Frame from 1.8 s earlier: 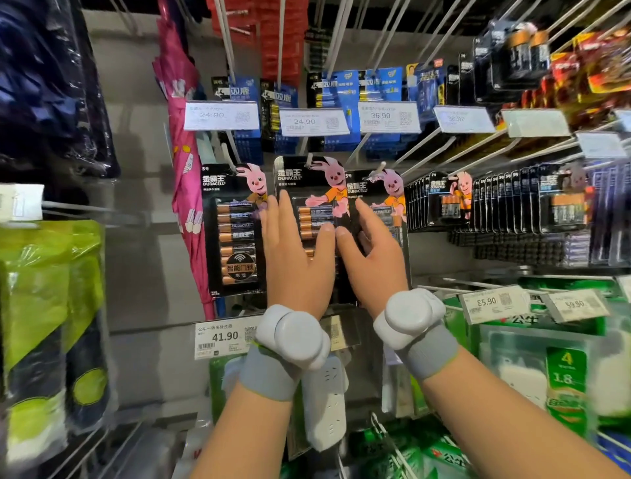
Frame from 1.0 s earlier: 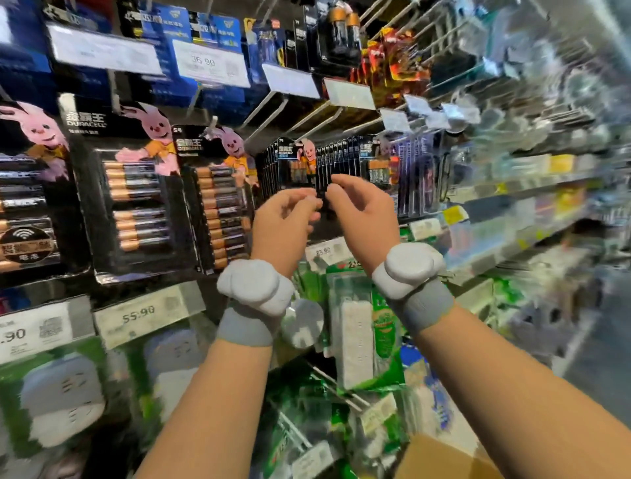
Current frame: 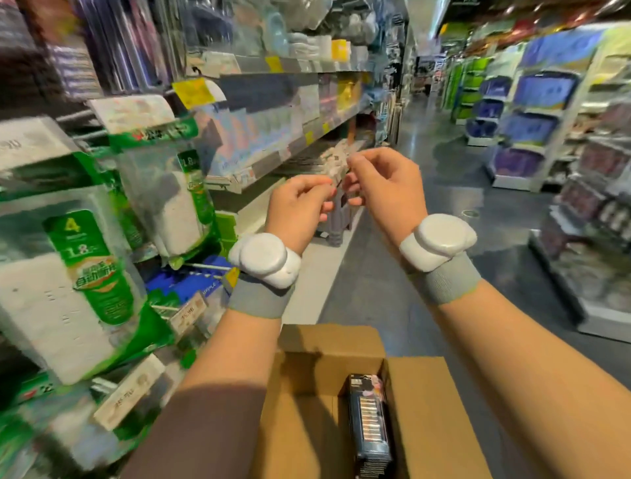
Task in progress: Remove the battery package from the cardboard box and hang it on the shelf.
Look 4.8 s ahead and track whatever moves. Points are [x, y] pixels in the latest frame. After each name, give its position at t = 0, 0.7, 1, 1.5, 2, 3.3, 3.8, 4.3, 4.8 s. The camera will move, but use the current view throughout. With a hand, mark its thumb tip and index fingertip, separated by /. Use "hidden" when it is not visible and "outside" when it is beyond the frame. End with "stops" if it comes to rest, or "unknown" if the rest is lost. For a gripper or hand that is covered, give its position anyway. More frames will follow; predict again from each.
black Duracell battery pack: [370, 417] [370, 417] [370, 417] [370, 417] [365, 404] [329, 406] [324, 414] [321, 419] [327, 420]
left hand: [327, 186]/[334, 179] [326, 282]/[330, 278] [329, 329]/[333, 328] [332, 388]/[336, 385] [338, 412]/[342, 410] [335, 412]/[330, 406] [327, 410]/[324, 403] [324, 414]/[320, 409] [326, 411]/[327, 410]
right hand: [351, 156]/[347, 164] [347, 265]/[343, 270] [352, 312]/[349, 315] [364, 385]/[365, 386] [355, 424]/[380, 405] [330, 422]/[338, 411] [353, 428]/[378, 408] [354, 439]/[379, 414] [348, 425]/[365, 405]

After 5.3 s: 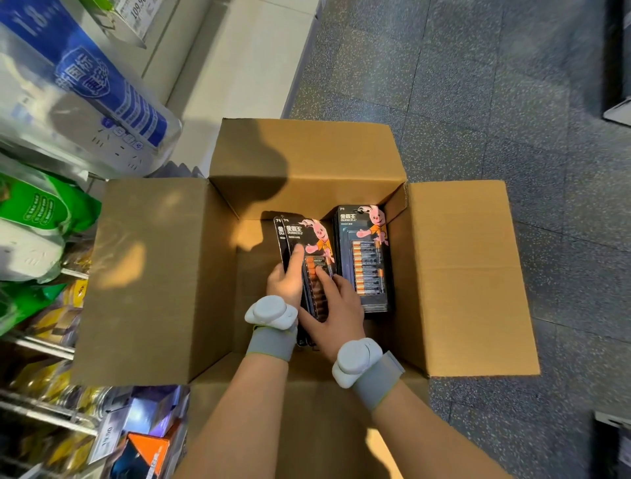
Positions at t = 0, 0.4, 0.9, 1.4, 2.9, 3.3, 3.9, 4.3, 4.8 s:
black Duracell battery pack: [314, 275] [307, 273] [305, 276] [295, 277] [284, 242] hidden hidden hidden hidden
black Duracell battery pack: [363, 259] [363, 259] [363, 255] [364, 251] [333, 281] [311, 287] [219, 309] [66, 439] outside
left hand: [299, 246]/[309, 256] [319, 262]/[312, 254] [312, 259]/[308, 255] [304, 258]/[297, 258] [278, 240]/[308, 264] [259, 245]/[293, 273] [140, 272]/[195, 283] outside/[47, 377] unknown
right hand: [296, 302]/[318, 264] [311, 300]/[310, 270] [353, 273]/[384, 252] [337, 280]/[386, 260] [313, 278]/[349, 253] [297, 290]/[320, 249] [204, 313]/[224, 268] [64, 439]/[84, 370] outside

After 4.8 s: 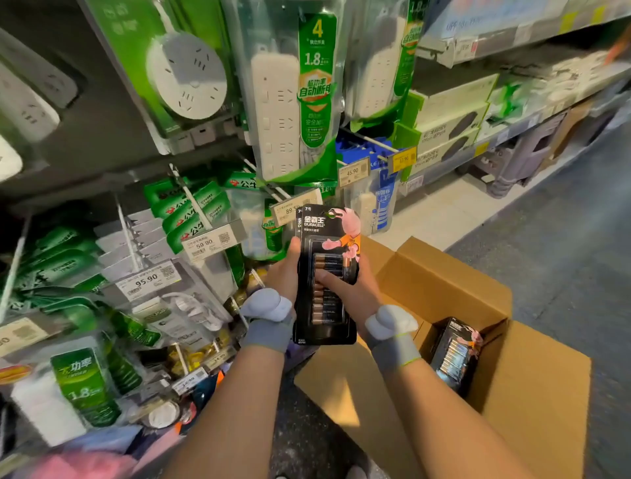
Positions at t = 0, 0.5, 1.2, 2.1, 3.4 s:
black Duracell battery pack: [328, 276] [286, 193] outside outside outside
left hand: [303, 231]/[317, 258] [229, 148]/[266, 176] outside unknown
right hand: [316, 275]/[335, 255] [267, 196]/[289, 151] outside outside unknown

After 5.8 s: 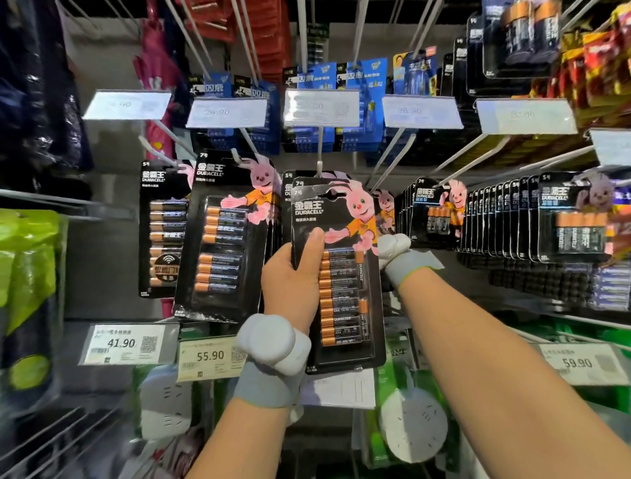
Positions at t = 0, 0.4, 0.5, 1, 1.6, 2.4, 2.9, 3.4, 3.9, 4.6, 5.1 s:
black Duracell battery pack: hidden hidden hidden hidden [314, 200] [332, 252] [329, 252] [329, 254] [332, 257] [333, 244] [346, 250]
black Duracell battery pack: [338, 278] [338, 281] [339, 283] [352, 277] [374, 267] [411, 216] [402, 231] [389, 241] [391, 238] [382, 240] [386, 241]
left hand: [320, 231]/[328, 253] [318, 232]/[326, 255] [319, 231]/[328, 258] [328, 219]/[336, 253] [352, 216]/[352, 245] [325, 203]/[319, 252] [319, 209]/[320, 245] [321, 211]/[321, 243] [324, 214]/[326, 245] [336, 197]/[325, 235] [348, 207]/[345, 238]

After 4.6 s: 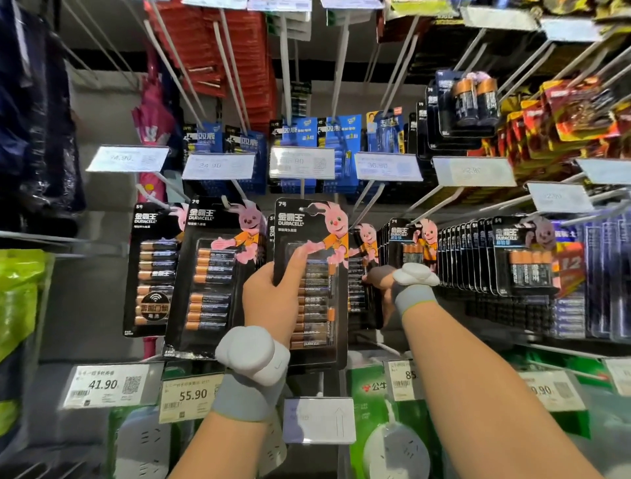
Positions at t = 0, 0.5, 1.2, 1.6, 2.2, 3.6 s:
black Duracell battery pack: [312, 284] [324, 286] [326, 304] [358, 312] [396, 275] [381, 278]
left hand: [313, 243]/[305, 274] [324, 251]/[323, 277] [324, 251]/[315, 290] [344, 261]/[351, 285] [371, 285]/[364, 277] [352, 306]/[348, 292]

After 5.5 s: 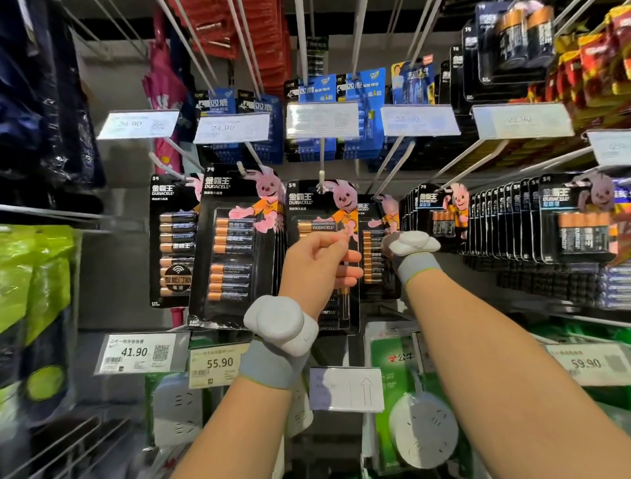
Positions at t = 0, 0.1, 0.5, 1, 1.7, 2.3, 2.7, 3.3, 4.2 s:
left hand: [344, 240]/[351, 238] [345, 242]/[353, 240] [351, 242]/[357, 242] [403, 293]/[413, 293] outside unknown

